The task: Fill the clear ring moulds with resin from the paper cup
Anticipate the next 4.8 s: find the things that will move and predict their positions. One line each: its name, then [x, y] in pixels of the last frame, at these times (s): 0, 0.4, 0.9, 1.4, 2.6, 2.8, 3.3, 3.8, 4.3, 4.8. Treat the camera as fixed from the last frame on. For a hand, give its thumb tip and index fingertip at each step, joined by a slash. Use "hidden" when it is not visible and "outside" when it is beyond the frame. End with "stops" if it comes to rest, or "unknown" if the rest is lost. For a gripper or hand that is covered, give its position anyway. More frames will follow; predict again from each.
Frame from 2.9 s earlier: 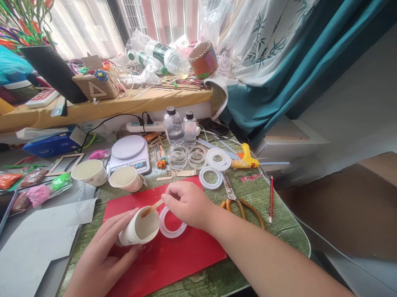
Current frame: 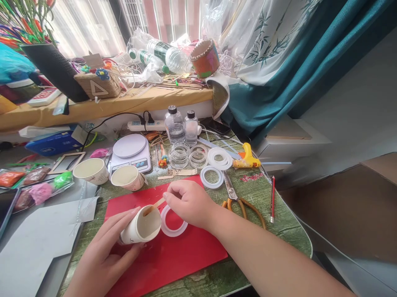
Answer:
white paper cup: [143, 224] [143, 225] [143, 225] [143, 225] [143, 225] [143, 225] [143, 225] [143, 224] [138, 225] [126, 226]
wooden stir stick: [156, 205] [156, 205] [156, 205] [156, 205] [156, 205] [155, 205] [156, 205] [155, 205] [156, 197] [163, 182]
left hand: [136, 238]/[140, 214] [138, 237]/[141, 213] [137, 238]/[140, 214] [137, 239]/[140, 214] [138, 238]/[141, 214] [138, 238]/[141, 213] [138, 238]/[141, 212] [139, 236]/[140, 212] [135, 235]/[130, 213] [132, 232]/[121, 214]
right hand: [165, 197]/[177, 205] [165, 197]/[178, 205] [165, 197]/[179, 203] [164, 197]/[179, 205] [165, 197]/[179, 205] [165, 196]/[179, 204] [165, 196]/[179, 204] [164, 197]/[178, 205] [170, 184]/[179, 192] [179, 175]/[186, 181]

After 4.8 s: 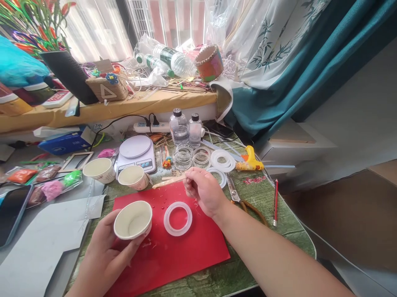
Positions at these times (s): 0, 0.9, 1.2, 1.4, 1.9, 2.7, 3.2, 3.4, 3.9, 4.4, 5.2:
white paper cup: [133, 223] [118, 213] [127, 210] [141, 205] [152, 204] [152, 194] [149, 203] [148, 207] [146, 202] [147, 202] [152, 202]
wooden stir stick: [169, 181] [174, 180] [171, 180] [168, 192] [163, 204] [160, 191] [148, 200] [145, 192] [151, 208] [153, 206] [155, 207]
left hand: [139, 228]/[129, 211] [130, 220]/[111, 204] [138, 216]/[121, 199] [148, 216]/[133, 196] [150, 216]/[145, 195] [146, 208]/[146, 182] [139, 217]/[144, 190] [141, 220]/[146, 191] [143, 214]/[148, 193] [143, 212]/[148, 191] [145, 211]/[153, 190]
right hand: [185, 175]/[191, 182] [186, 171]/[191, 181] [186, 172]/[190, 184] [177, 187]/[185, 197] [169, 201]/[184, 208] [171, 190]/[181, 201] [160, 202]/[170, 212] [156, 199]/[166, 208] [156, 198]/[165, 207] [159, 201]/[168, 207] [163, 201]/[173, 208]

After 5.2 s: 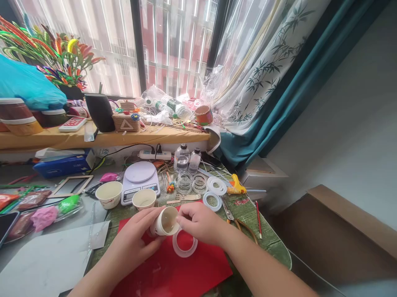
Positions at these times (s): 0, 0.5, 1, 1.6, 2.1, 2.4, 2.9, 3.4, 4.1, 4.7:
wooden stir stick: [173, 224] [175, 222] [172, 217] [173, 216] [174, 221] [171, 215] [175, 224] [176, 223] [176, 225] [173, 217]

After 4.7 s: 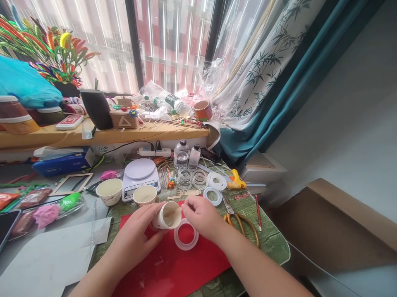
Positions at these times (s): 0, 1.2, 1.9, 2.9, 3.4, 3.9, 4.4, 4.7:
white paper cup: [167, 216] [167, 216] [168, 216] [168, 215] [162, 209] [156, 205] [158, 207] [159, 208]
wooden stir stick: [173, 212] [173, 212] [174, 209] [176, 217] [169, 209] [163, 206] [166, 208] [166, 208]
left hand: [160, 227]/[168, 207] [161, 226]/[168, 207] [161, 226]/[168, 207] [162, 225]/[169, 206] [159, 219]/[160, 199] [157, 215]/[155, 197] [158, 216]/[157, 199] [158, 217]/[157, 199]
right hand: [181, 211]/[190, 217] [182, 209]/[190, 217] [182, 210]/[189, 217] [181, 213]/[189, 221] [188, 206]/[191, 212] [186, 260]/[179, 217] [187, 255]/[180, 222] [186, 252]/[180, 221]

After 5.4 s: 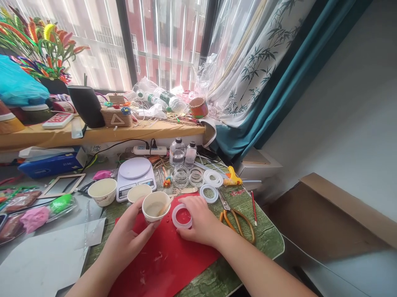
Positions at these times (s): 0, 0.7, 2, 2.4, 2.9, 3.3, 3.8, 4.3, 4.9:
clear ring mould: [183, 217] [184, 214] [186, 199] stops
clear ring mould: [209, 193] [209, 193] [209, 193] [209, 193] [209, 193] [209, 193] [209, 193] [208, 193] [201, 211]
right hand: [180, 232]/[177, 204] [180, 231]/[178, 201] [186, 213]/[181, 186] [183, 211]/[181, 186] [181, 206]/[183, 186] [181, 208]/[183, 186] [204, 259]/[194, 242] [212, 205]/[207, 206] [203, 219]/[202, 225]

